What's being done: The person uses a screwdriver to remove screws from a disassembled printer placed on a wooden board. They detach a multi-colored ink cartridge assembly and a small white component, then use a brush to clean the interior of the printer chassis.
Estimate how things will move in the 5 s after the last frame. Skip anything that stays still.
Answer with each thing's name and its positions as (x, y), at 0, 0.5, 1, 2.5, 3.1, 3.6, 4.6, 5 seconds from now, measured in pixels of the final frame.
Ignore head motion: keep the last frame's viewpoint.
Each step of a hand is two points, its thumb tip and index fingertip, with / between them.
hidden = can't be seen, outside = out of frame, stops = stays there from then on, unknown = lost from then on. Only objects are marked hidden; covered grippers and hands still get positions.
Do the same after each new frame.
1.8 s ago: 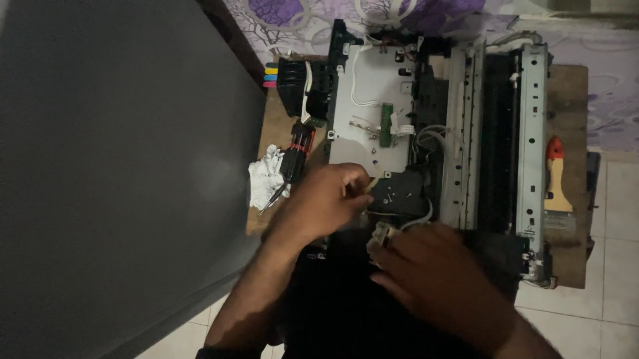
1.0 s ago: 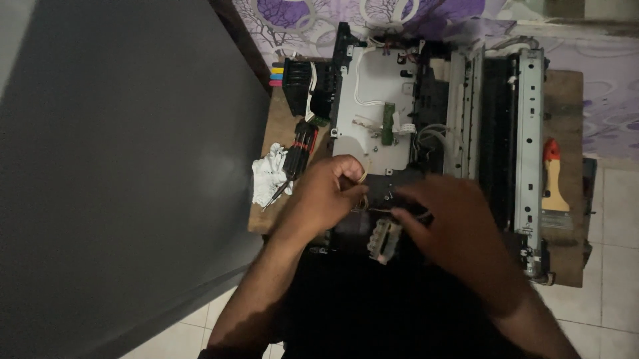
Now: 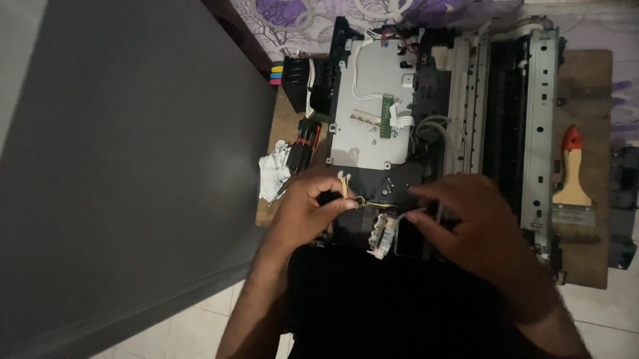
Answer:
yellow wire bundle: (345, 190) (341, 189) (354, 180) (348, 178) (346, 175) (342, 174) (336, 170) (346, 193)
left hand: (357, 203)/(354, 198) (349, 201)/(348, 192) (360, 184)/(335, 194) (352, 193)/(348, 191) (347, 193)/(340, 189) (344, 192)/(347, 186) (339, 186)/(330, 169) (316, 190)/(299, 177)
right hand: (412, 223)/(412, 192) (402, 226)/(399, 196) (400, 238)/(394, 205) (324, 270)/(345, 220) (329, 273)/(346, 226) (329, 275)/(345, 228) (343, 292)/(342, 229) (464, 300)/(456, 227)

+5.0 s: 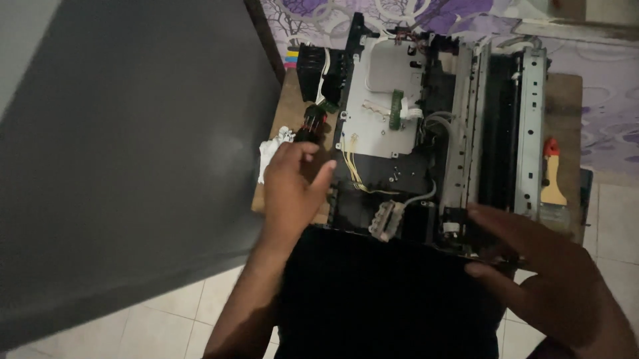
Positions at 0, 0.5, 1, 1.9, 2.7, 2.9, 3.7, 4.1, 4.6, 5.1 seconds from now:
black and red screwdriver: (310, 130) (310, 130) (310, 130) (310, 130) (310, 130) (310, 130) (310, 130) (305, 137) (296, 143) (370, 227)
left hand: (332, 166)/(317, 152) (365, 198)/(327, 144) (370, 195)/(333, 142) (366, 191)/(336, 136) (370, 193)/(336, 140) (370, 194)/(337, 141) (300, 171)/(281, 146) (291, 181)/(281, 176) (281, 174)/(285, 164) (297, 287)/(314, 247)
right hand: (473, 274)/(468, 205) (409, 311)/(397, 249) (358, 335)/(344, 267) (329, 291)/(355, 217) (336, 254)/(379, 194) (337, 249)/(381, 192) (340, 304)/(331, 249) (337, 311)/(319, 268) (345, 320)/(322, 276) (360, 339)/(345, 236)

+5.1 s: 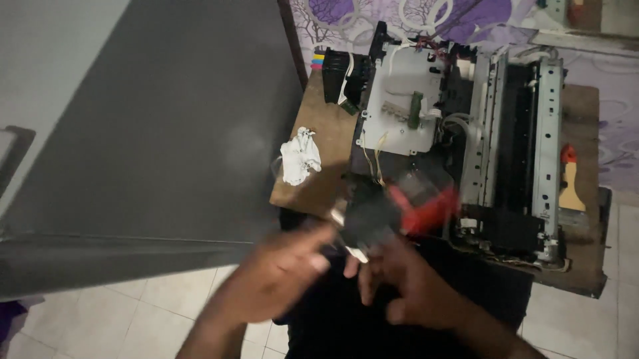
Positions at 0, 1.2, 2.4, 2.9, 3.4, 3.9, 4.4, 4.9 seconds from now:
black and red screwdriver: (389, 212) (462, 179) (468, 179) (463, 190) stops
left hand: (320, 258)/(336, 225) (383, 229)/(386, 186) (392, 233)/(381, 187) (390, 234)/(384, 187) (390, 234)/(385, 189) (391, 232)/(385, 188) (392, 233)/(383, 188) (397, 231)/(385, 186)
right hand: (379, 314)/(365, 218) (419, 191)/(418, 175) (422, 185)/(422, 172) (418, 200)/(418, 180) stops

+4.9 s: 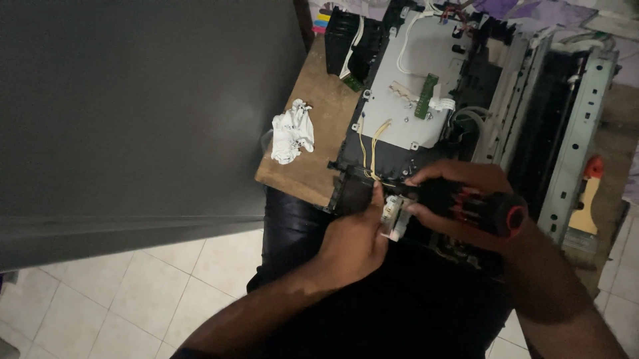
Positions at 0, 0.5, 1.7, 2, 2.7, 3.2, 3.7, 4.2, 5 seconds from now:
black and red screwdriver: (463, 203) (470, 204) (457, 208) (457, 206) (458, 220) (459, 214) (459, 214) (459, 226) (460, 226)
yellow wire bundle: (373, 167) (373, 165) (372, 166) (372, 166) (373, 167) (374, 154) (372, 149) stops
left hand: (383, 234)/(378, 182) (388, 236)/(378, 178) (382, 227)/(373, 180) (381, 230)/(375, 182) (387, 233)/(378, 184) (374, 186)/(371, 176) (371, 179)/(369, 171) (370, 174)/(369, 170) (370, 169)/(365, 176)
right hand: (409, 211)/(410, 184) (414, 210)/(412, 186) (404, 214)/(404, 188) (402, 208)/(402, 182) (399, 205)/(399, 177) (404, 210)/(402, 177) (404, 215)/(402, 179) (398, 212)/(395, 173) (404, 230)/(402, 182)

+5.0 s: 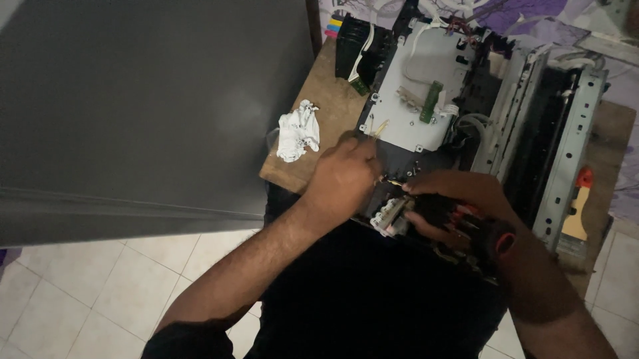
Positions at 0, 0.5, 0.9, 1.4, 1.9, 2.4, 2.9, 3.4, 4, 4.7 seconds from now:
black and red screwdriver: (461, 221) (456, 222) (444, 225) (459, 220) (459, 221) (462, 221) (607, 284) outside (601, 338) outside
yellow wire bundle: (379, 145) (379, 142) (378, 140) (371, 136) (363, 133) (360, 132) (383, 182) (389, 179) (394, 185) (370, 158)
left hand: (376, 166)/(371, 173) (372, 169)/(374, 173) (378, 176)/(372, 175) (374, 174)/(372, 173) (376, 171)/(371, 173) (376, 173)/(368, 173) (369, 176)/(365, 173) (377, 187)/(396, 151) (378, 187)/(398, 141) (393, 219)/(407, 190)
right hand: (407, 225)/(407, 178) (402, 223)/(406, 190) (398, 226)/(393, 205) (411, 230)/(403, 230) (417, 225)/(415, 243) (430, 220)/(443, 243) (569, 279)/(557, 247) outside (567, 342)/(573, 304) (613, 338)/(634, 319)

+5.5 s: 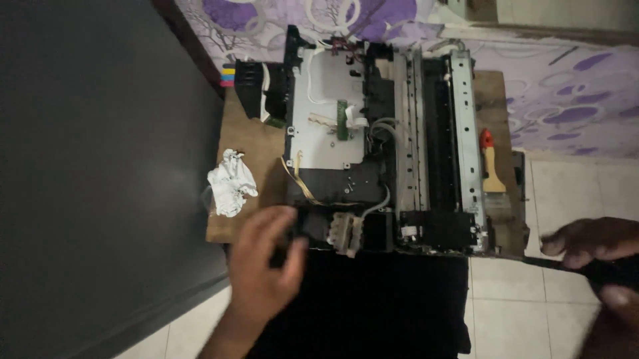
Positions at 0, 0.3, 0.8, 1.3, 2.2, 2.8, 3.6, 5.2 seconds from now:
black and red screwdriver: (609, 273) (563, 269) (601, 232) (436, 226) (550, 186) (553, 191) hidden (244, 166)
black ink cartridge assembly with colored caps: (258, 90) (258, 90) (258, 90) (254, 89) (285, 67) (330, 75) stops
left hand: (299, 237)/(293, 212) (273, 230)/(282, 219) (277, 241)/(272, 216) (249, 126)/(224, 101) (286, 43)/(267, 70) (328, 72)/(304, 87) (264, 204)/(271, 196) (253, 187)/(228, 178)
right hand: (610, 288)/(601, 250) (524, 288)/(514, 255) (571, 252)/(569, 211) (422, 267)/(419, 202) (577, 207)/(558, 183) (527, 223)/(525, 168) unknown

